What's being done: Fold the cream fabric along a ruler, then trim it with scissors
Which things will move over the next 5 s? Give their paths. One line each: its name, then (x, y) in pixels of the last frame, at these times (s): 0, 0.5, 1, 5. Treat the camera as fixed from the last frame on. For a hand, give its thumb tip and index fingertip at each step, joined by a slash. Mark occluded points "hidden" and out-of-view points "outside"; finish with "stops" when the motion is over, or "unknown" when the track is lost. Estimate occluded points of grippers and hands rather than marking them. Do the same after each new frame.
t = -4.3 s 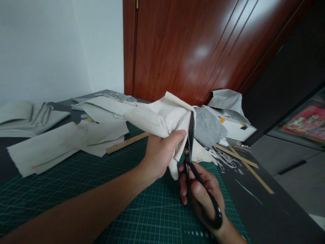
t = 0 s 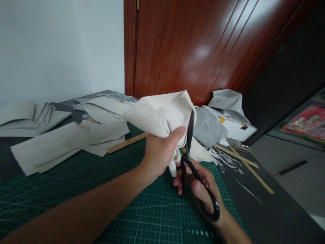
left hand: (187, 126)/(180, 127) (190, 128)/(183, 134) (185, 126)/(177, 119) (187, 132)/(182, 128)
right hand: (192, 187)/(176, 169) (198, 182)/(179, 166) (186, 185)/(177, 167) (185, 181)/(178, 165)

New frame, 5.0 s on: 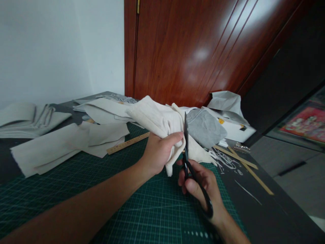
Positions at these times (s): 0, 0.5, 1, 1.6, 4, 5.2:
cream fabric: (160, 119) (160, 119) (144, 109) (151, 115) (156, 120) (159, 121)
black tailor's scissors: (185, 156) (184, 156) (175, 161) (177, 159) (184, 157) (186, 157)
left hand: (186, 133)/(181, 129) (182, 128)/(177, 125) (171, 114)/(158, 105) (174, 119)/(166, 115) (175, 121)/(169, 114) (180, 125)/(178, 125)
right hand: (184, 182)/(178, 166) (182, 181)/(177, 166) (178, 193)/(170, 174) (174, 188)/(170, 173) (184, 186)/(176, 169) (188, 186)/(179, 168)

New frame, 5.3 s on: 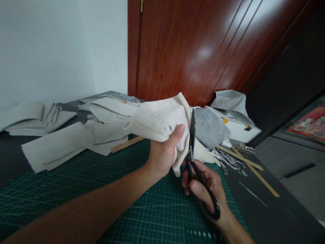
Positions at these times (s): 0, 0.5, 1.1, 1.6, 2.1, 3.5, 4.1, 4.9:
cream fabric: (162, 120) (162, 121) (162, 121) (162, 121) (162, 121) (162, 120) (159, 113) (158, 115)
black tailor's scissors: (189, 157) (189, 157) (189, 156) (191, 157) (191, 157) (191, 156) (187, 155) (182, 158)
left hand: (184, 125)/(181, 124) (183, 126)/(182, 125) (184, 126)/(180, 126) (184, 126)/(182, 124) (185, 127)/(181, 121) (185, 126)/(181, 126) (181, 130)/(174, 124) (177, 132)/(172, 123)
right hand: (191, 185)/(182, 167) (188, 185)/(181, 167) (186, 183)/(181, 168) (188, 182)/(183, 171) (185, 181)/(184, 171) (179, 184)/(185, 173) (177, 181)/(181, 171) (172, 186)/(178, 173)

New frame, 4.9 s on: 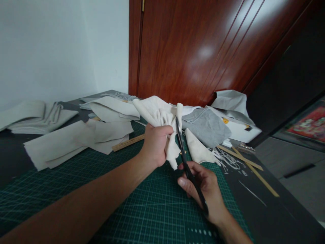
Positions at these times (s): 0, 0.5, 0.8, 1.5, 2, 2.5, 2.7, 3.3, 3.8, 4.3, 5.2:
right hand: (173, 184)/(179, 172) (175, 181)/(179, 170) (184, 179)/(179, 171) (188, 177)/(181, 168) (188, 179)/(180, 168) (187, 179)/(179, 169) (185, 178)/(180, 168) (178, 178)/(180, 167) (184, 174)/(181, 168) (184, 174)/(181, 168) (180, 178)/(182, 170)

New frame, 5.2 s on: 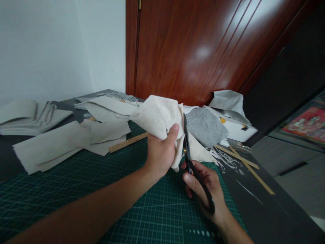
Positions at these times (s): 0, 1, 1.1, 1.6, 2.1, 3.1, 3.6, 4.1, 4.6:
cream fabric: (159, 118) (159, 118) (159, 118) (159, 118) (159, 118) (158, 116) (158, 116) (154, 112) (154, 114)
right hand: (178, 179)/(180, 170) (175, 179)/(181, 172) (175, 179)/(181, 173) (175, 179)/(181, 172) (175, 178)/(181, 171) (169, 184)/(176, 175) (172, 181)/(178, 173) (172, 180)/(177, 171) (174, 183)/(178, 172)

